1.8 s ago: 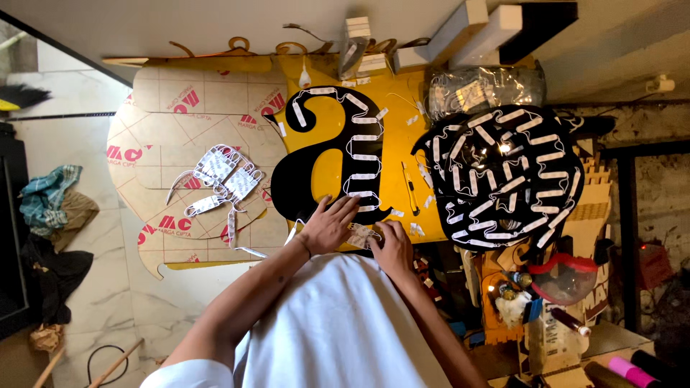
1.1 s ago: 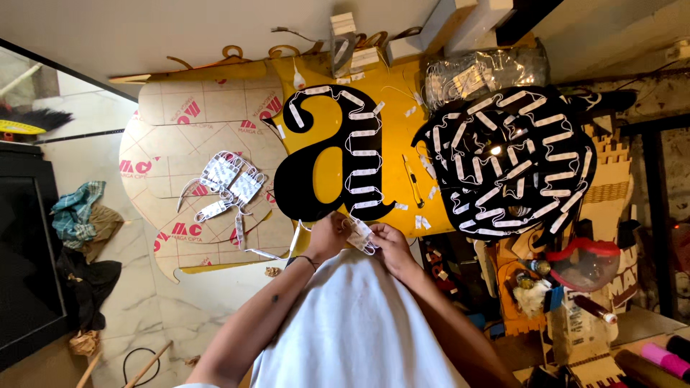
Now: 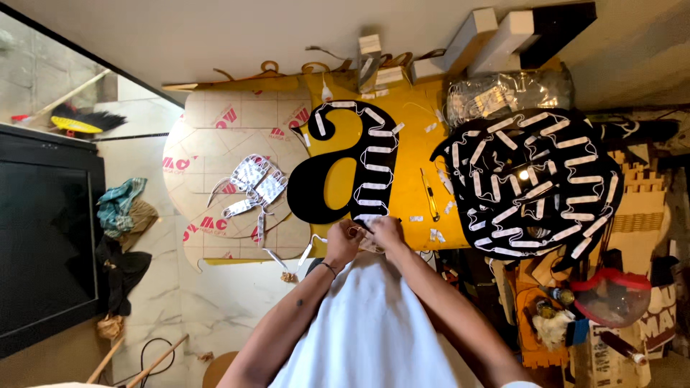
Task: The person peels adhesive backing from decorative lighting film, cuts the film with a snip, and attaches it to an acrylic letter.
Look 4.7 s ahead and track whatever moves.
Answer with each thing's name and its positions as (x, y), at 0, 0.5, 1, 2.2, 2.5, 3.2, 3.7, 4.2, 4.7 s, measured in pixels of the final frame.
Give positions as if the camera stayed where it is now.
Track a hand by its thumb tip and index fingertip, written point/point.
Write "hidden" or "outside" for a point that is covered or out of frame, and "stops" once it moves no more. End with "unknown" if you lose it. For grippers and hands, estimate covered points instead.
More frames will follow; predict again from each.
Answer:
yellow utility knife: (429, 195) (429, 195) (432, 204) (394, 228) stops
bunch of white LED modules: (367, 239) (363, 262) (362, 263) (384, 229) stops
zigzag chain of white LED modules: (378, 151) (378, 168) stops
left hand: (362, 232)/(361, 231) (353, 255)/(354, 254) (370, 238)/(372, 235) (383, 218)/(380, 218) stops
right hand: (368, 229)/(368, 230) (418, 213)/(424, 202) (428, 217)/(433, 209) (394, 238)/(397, 229) (391, 236)/(394, 227) (390, 237)/(394, 227) (391, 235)/(393, 224) stops

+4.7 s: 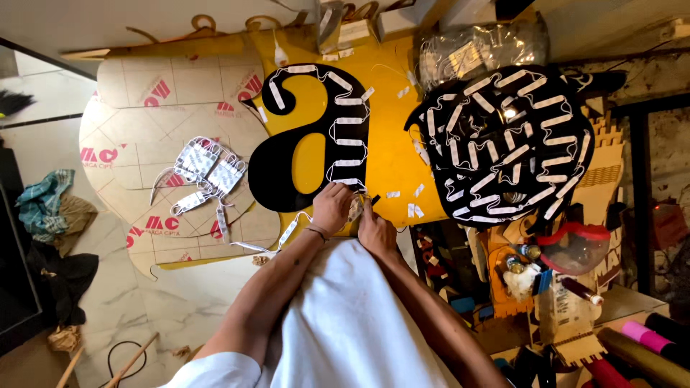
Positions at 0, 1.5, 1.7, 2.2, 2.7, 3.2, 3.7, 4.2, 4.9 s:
yellow utility knife: (367, 204) (379, 192) (389, 196) (390, 146) (407, 146) stops
bunch of white LED modules: (355, 208) (354, 209) (364, 210) (222, 181) (232, 177) stops
zigzag chain of white LED modules: (348, 142) (348, 141) (346, 140) (346, 140) (344, 123) (345, 121) (348, 139) stops
left hand: (355, 194)/(350, 199) (337, 197)/(334, 190) (332, 214)/(328, 203) (237, 199)/(230, 201) (330, 202)/(328, 192) (331, 203)/(328, 200) (339, 207)/(332, 203) (341, 207)/(336, 201) (342, 212)/(337, 198)
right hand: (365, 217)/(365, 197) (367, 203)/(370, 208) (381, 208)/(378, 218) (392, 154)/(391, 157) (344, 199)/(340, 194) (346, 208)/(347, 201) (346, 212)/(343, 207) (353, 202)/(352, 207) (361, 210)/(359, 207)

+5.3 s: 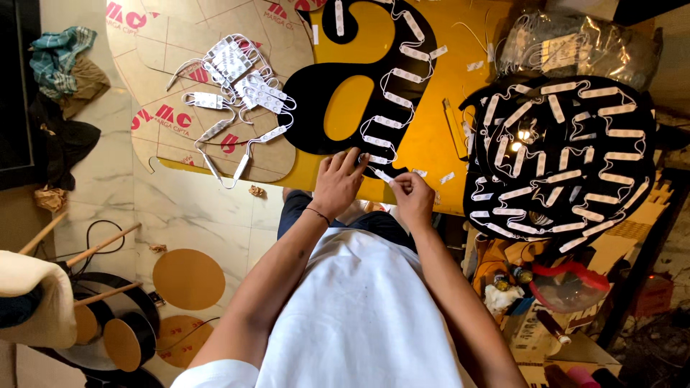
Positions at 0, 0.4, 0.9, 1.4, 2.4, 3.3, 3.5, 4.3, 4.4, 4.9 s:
zigzag chain of white LED modules: (397, 99) (397, 99) (403, 99) (409, 100) (415, 104) stops
left hand: (361, 176)/(368, 156) (362, 181)/(368, 169) (377, 170)/(373, 171) stops
right hand: (392, 183)/(396, 179) (389, 173)/(388, 170) (397, 175)/(404, 170) (405, 179)/(408, 174) (400, 177)/(399, 175) (398, 177)/(403, 174) (398, 178)/(404, 175) (422, 184)/(423, 173) (406, 191)/(406, 176) (386, 201)/(389, 174)

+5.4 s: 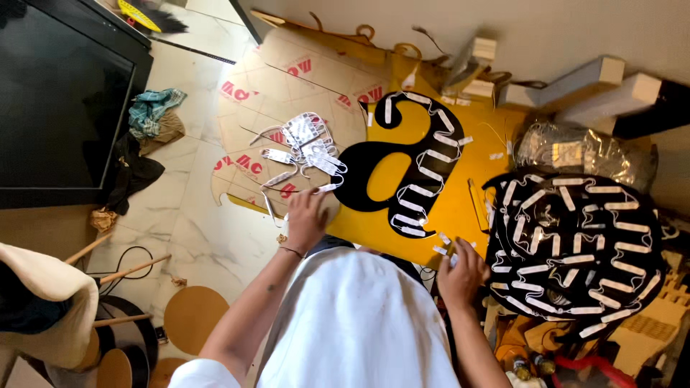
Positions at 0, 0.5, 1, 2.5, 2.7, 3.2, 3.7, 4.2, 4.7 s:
bunch of white LED modules: (322, 161) (311, 155) (269, 173) (298, 171) (330, 216) (337, 261) (335, 246) (239, 152) (293, 173)
left hand: (327, 209)/(326, 192) (313, 184)/(316, 186) (269, 177)/(267, 177) (263, 183)/(271, 208) (301, 214)/(306, 233) (329, 265)/(319, 267) (325, 261)/(319, 264) (229, 141)/(233, 131) (293, 150)/(289, 147)
right hand: (447, 256)/(453, 240) (443, 256)/(450, 248) (427, 304)/(424, 294) (340, 243)/(341, 221) (350, 236)/(352, 205) (336, 269)/(334, 269) (360, 260)/(350, 270) (471, 210)/(468, 227) (555, 157)/(578, 167)

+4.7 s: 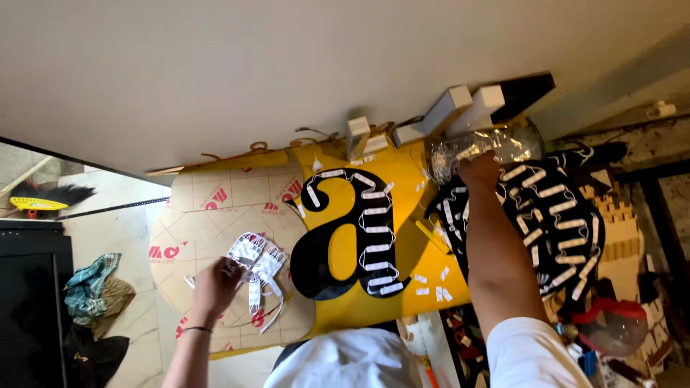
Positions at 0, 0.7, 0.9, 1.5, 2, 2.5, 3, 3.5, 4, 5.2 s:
bunch of white LED modules: hidden (464, 149) (484, 155) (368, 280) (318, 295) (289, 286) (259, 275) (261, 278) (265, 278) (311, 291)
left hand: (241, 269)/(237, 268) (248, 265)/(213, 257) (264, 268)/(234, 254) (363, 276)/(365, 272) (296, 312)/(298, 310) (261, 307)/(264, 305) (247, 289)/(247, 285) (257, 287)/(256, 279) (269, 291)/(268, 284) (306, 292)/(306, 289)
right hand: (463, 159)/(485, 158) (470, 152)/(483, 147) (475, 159)/(486, 151) (382, 288)/(384, 261) (412, 259)/(405, 257) (386, 234)/(380, 232) (345, 219)/(351, 220) (321, 241)/(309, 233) (318, 239)/(316, 233) (316, 243)/(322, 234)

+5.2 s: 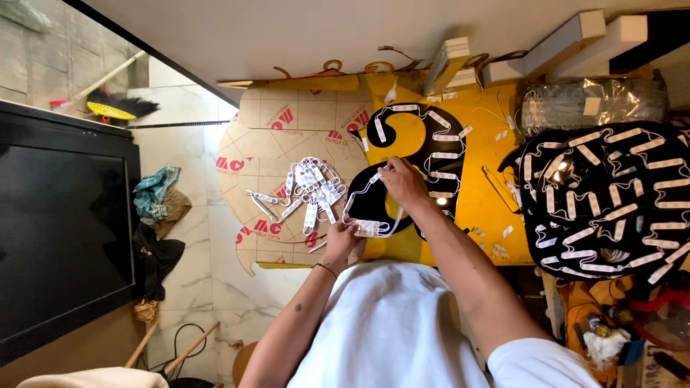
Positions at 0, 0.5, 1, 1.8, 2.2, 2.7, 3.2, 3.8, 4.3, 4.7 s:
bunch of white LED modules: (364, 223) (364, 240) (391, 239) (350, 199) (366, 217) (374, 247) (381, 263) (413, 293) (449, 322) (480, 334)
left hand: (358, 223)/(358, 221) (362, 249)/(365, 222) (357, 233)/(360, 228) (354, 189)/(360, 176) (344, 206)/(339, 191) (318, 227)/(315, 215) (382, 257)/(380, 250) (411, 289)/(409, 293) (449, 323)/(447, 326) (487, 359)/(477, 355)
right hand: (377, 176)/(385, 168) (377, 239)/(373, 237) (433, 255)/(422, 246) (421, 222)/(430, 208) (352, 229)/(362, 219) (381, 263)/(379, 264) (383, 262)/(377, 260) (415, 294)/(415, 291) (451, 323)/(452, 324) (488, 349)/(487, 348)

